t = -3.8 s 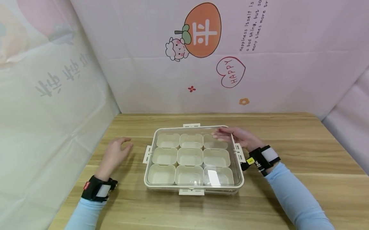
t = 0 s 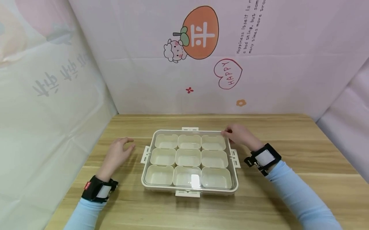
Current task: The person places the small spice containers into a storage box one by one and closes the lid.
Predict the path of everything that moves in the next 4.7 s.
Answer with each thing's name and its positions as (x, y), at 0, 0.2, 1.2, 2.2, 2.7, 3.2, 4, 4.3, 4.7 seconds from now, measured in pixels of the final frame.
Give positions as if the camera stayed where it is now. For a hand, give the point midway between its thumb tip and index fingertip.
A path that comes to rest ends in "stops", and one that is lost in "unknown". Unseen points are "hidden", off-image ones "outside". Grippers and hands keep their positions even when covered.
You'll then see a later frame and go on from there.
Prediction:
clear lid with white latches: (190, 159) (190, 159) (190, 160) (194, 158) (195, 158) stops
clear storage box with small cream containers: (189, 164) (189, 164) (189, 164) (194, 163) (195, 163) stops
left hand: (138, 143) (138, 143) (152, 144) (154, 148) (155, 150) (157, 151) (164, 149) (163, 150) (170, 150)
right hand: (226, 135) (226, 135) (233, 143) (237, 147) (242, 157) (238, 158) (238, 158) (238, 158) (238, 145)

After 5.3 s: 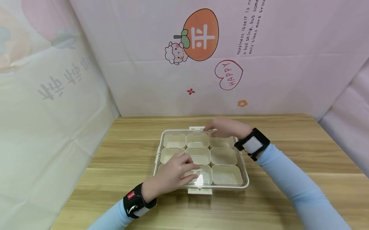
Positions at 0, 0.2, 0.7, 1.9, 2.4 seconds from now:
left hand: (202, 172) (207, 178) (209, 185) (214, 184) (213, 184)
right hand: (212, 134) (207, 132) (204, 132) stops

